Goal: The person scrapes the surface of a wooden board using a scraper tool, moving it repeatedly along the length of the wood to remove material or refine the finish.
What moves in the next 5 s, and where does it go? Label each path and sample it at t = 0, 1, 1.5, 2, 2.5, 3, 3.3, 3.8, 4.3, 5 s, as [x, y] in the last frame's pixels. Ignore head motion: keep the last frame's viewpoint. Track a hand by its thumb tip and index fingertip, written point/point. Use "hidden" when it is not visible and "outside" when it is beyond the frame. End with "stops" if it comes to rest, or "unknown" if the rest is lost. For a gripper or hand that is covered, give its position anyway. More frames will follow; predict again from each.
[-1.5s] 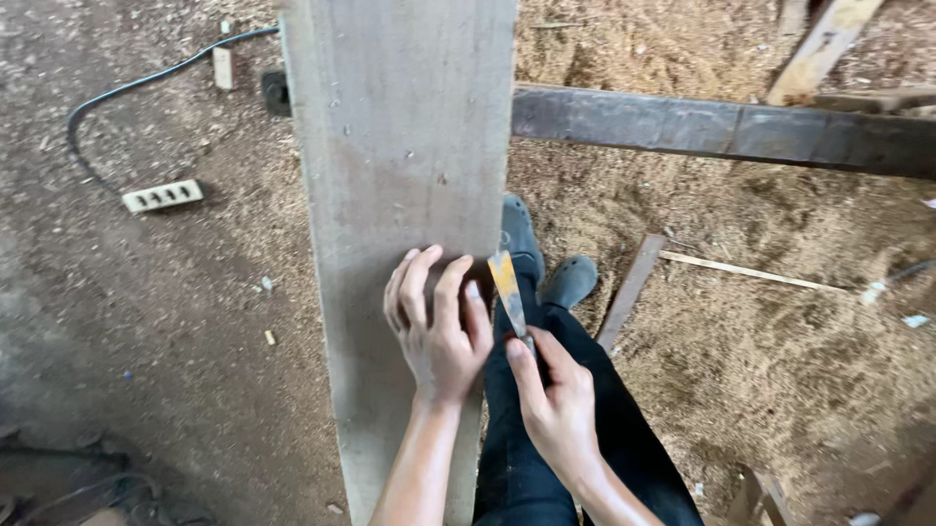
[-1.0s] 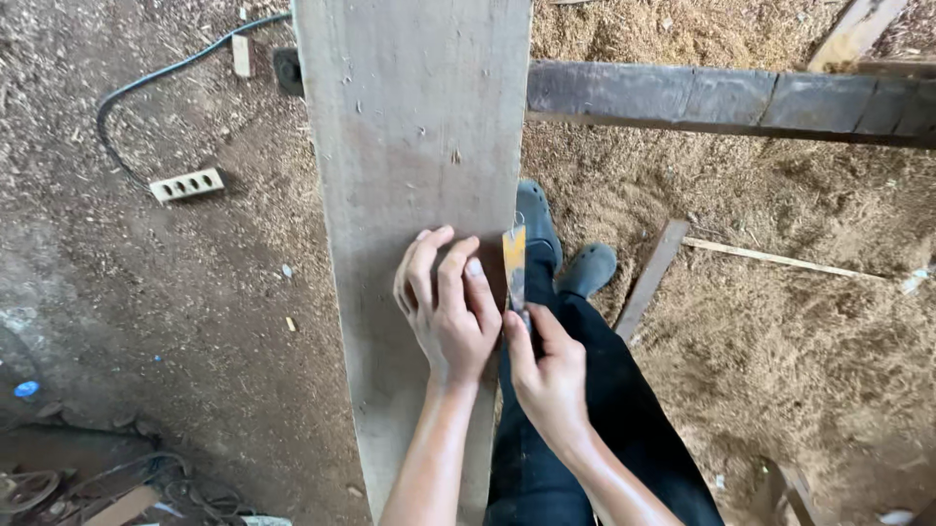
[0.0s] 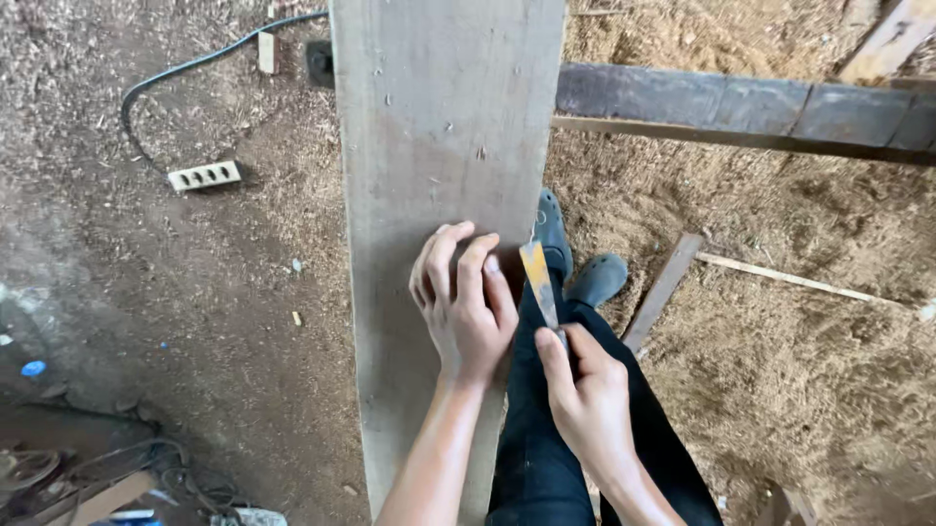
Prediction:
rusty metal scraper with dark handle: [547, 302] [542, 288] [540, 276] [574, 279] [627, 277] [605, 279] [543, 282] [544, 226] [541, 278] [543, 273]
left hand: [487, 257]/[487, 236] [485, 255]/[485, 232] [488, 255]/[485, 233] [504, 254]/[497, 228] [536, 219]/[536, 223] [508, 230]/[507, 210] [498, 239]/[497, 221] [493, 235]/[487, 221] [492, 232]/[489, 220] [498, 234]/[495, 222]
right hand: [533, 316]/[537, 334] [541, 318]/[542, 340] [542, 317]/[546, 335] [581, 302]/[565, 333] [637, 304]/[615, 332] [607, 311]/[598, 332] [538, 315]/[540, 324] [540, 274]/[553, 300] [535, 304]/[543, 328] [540, 311]/[552, 335]

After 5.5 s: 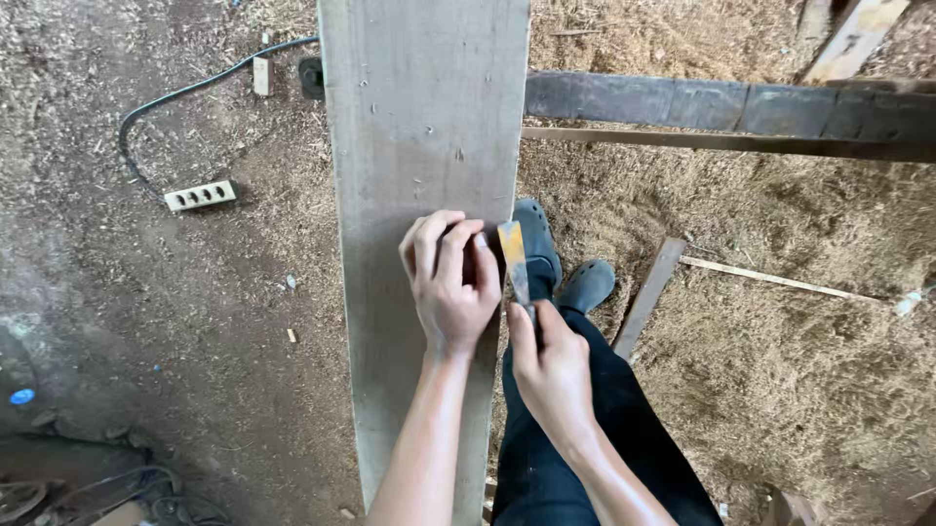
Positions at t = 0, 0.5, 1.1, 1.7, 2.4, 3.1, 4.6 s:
rusty metal scraper with dark handle: [519, 281] [512, 272] [518, 280] [530, 232] [527, 249] [527, 266] [529, 252]
right hand: [514, 309]/[519, 320] [509, 302]/[521, 313] [524, 327]/[509, 317] [528, 292]/[518, 282] [521, 290]/[510, 285] [528, 291]/[519, 319] [530, 285]/[527, 318]

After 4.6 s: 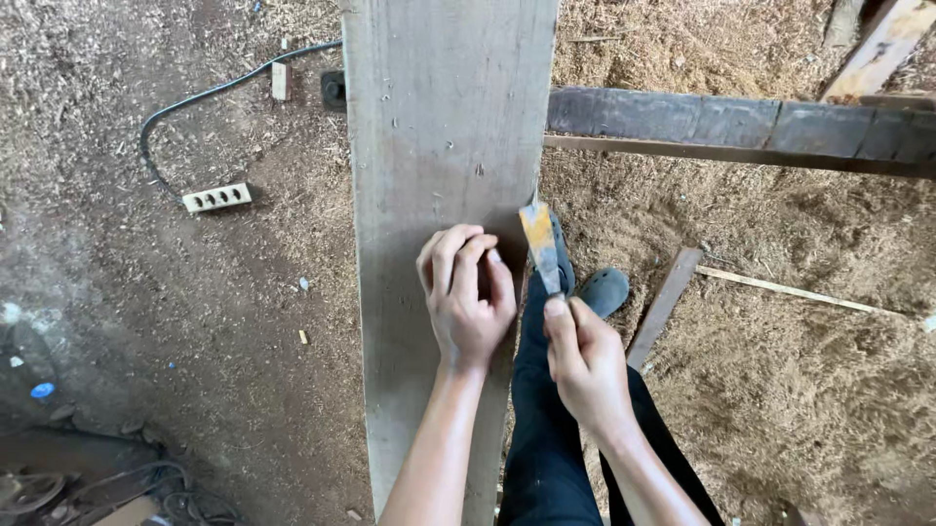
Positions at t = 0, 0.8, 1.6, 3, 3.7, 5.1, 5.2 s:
rusty metal scraper with dark handle: [547, 266] [549, 250] [539, 287] [536, 266] [541, 268] [543, 285] [549, 238]
right hand: [548, 300]/[544, 333] [559, 290]/[553, 324] [547, 327]/[545, 358] [540, 279]/[537, 318] [540, 279]/[535, 317] [552, 293]/[546, 337] [554, 285]/[548, 328]

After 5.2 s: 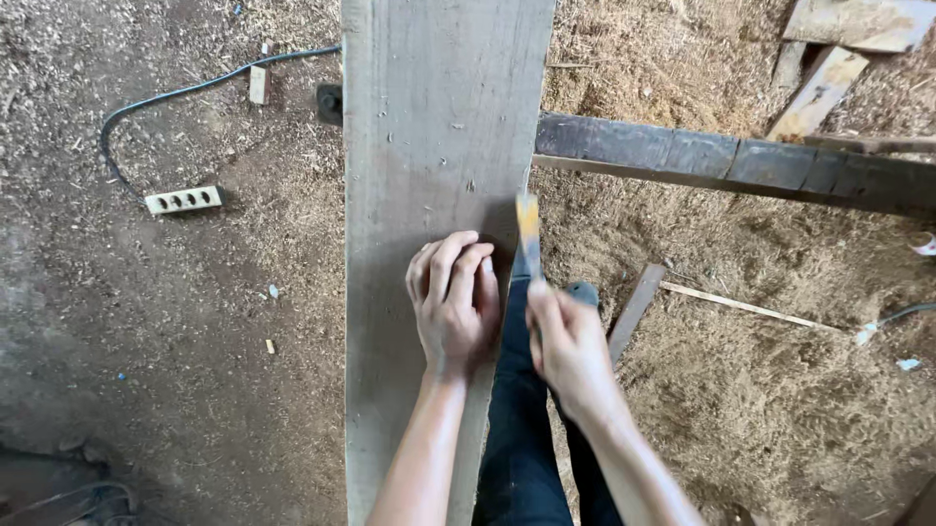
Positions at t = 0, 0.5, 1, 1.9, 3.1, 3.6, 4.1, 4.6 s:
rusty metal scraper with dark handle: [532, 256] [530, 277] [516, 268] [533, 260] [537, 188] [555, 216] [522, 231] [537, 215]
long gray wooden board: [433, 248] [433, 248] [433, 248] [433, 248] [433, 248] [428, 202] [411, 228] [424, 206]
left hand: [486, 264]/[486, 251] [483, 263]/[484, 248] [486, 262]/[485, 249] [482, 273]/[484, 251] [479, 253]/[465, 212] [486, 274]/[472, 236] [469, 315]/[455, 280] [481, 308]/[487, 272]
right hand: [536, 300]/[530, 342] [532, 300]/[529, 345] [526, 306]/[520, 342] [527, 279]/[524, 314] [503, 238]/[507, 250] [525, 220]/[525, 219] [485, 271]/[490, 259] [507, 256]/[507, 252]

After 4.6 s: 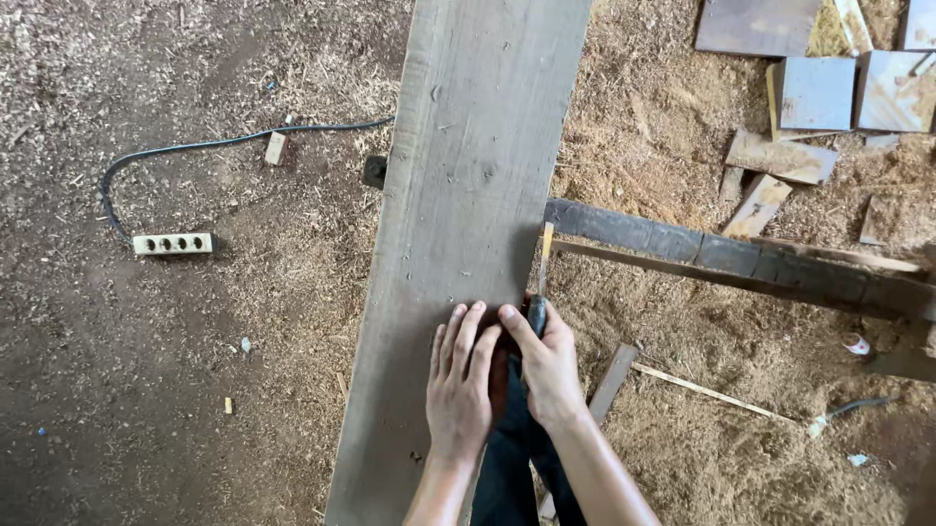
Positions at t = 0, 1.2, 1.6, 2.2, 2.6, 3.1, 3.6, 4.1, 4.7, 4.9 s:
rusty metal scraper with dark handle: [541, 279] [542, 324] [555, 332] [537, 370] [570, 365] [507, 513] outside [510, 497] [509, 514] [516, 466]
long gray wooden board: [453, 260] [459, 292] [458, 289] [458, 290] [451, 313] [429, 381] stops
left hand: [488, 359]/[495, 325] [488, 417]/[481, 381] [506, 382]/[505, 349] [493, 424]/[493, 396] [482, 446]/[486, 422] [482, 470]/[484, 453] [471, 482]/[477, 468] [477, 482]/[480, 470] [483, 484]/[482, 476] [485, 475]/[484, 466]
right hand: [513, 313]/[512, 310] [508, 358]/[512, 364] [530, 333]/[525, 324] [511, 402]/[510, 397] [538, 403]/[534, 383] outside outside outside outside [517, 510]/[516, 512]

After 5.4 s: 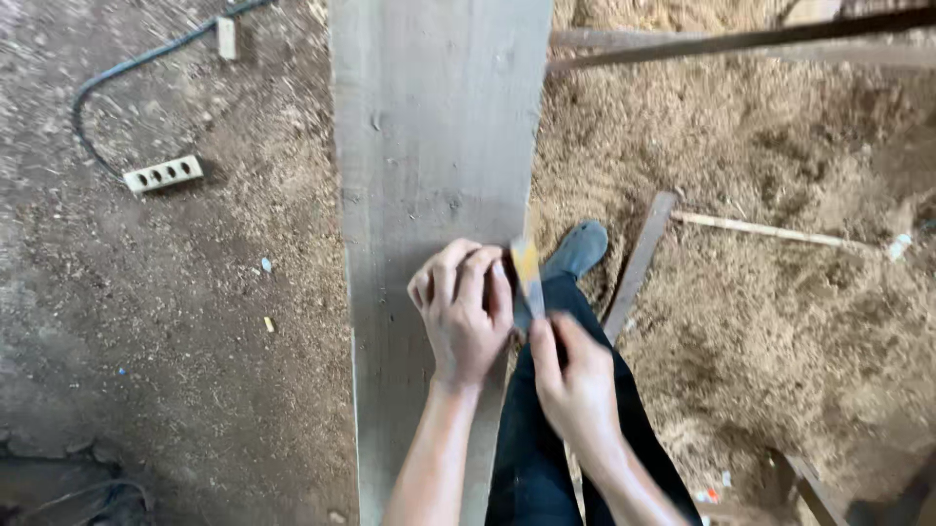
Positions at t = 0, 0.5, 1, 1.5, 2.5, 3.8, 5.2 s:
rusty metal scraper with dark handle: [532, 294] [540, 283] [538, 193] [547, 218] [555, 146] [560, 139] [591, 91]
left hand: [496, 269]/[495, 258] [497, 258]/[491, 242] [499, 264]/[493, 248] [498, 248]/[490, 232] [510, 97]/[506, 80] [501, 93]/[500, 79] [500, 98]/[499, 82]
right hand: [536, 322]/[536, 323] [541, 293]/[540, 293] [547, 253]/[554, 272] [549, 225]/[548, 234] [555, 177]/[552, 187] [559, 149]/[563, 179] [560, 135]/[547, 122]

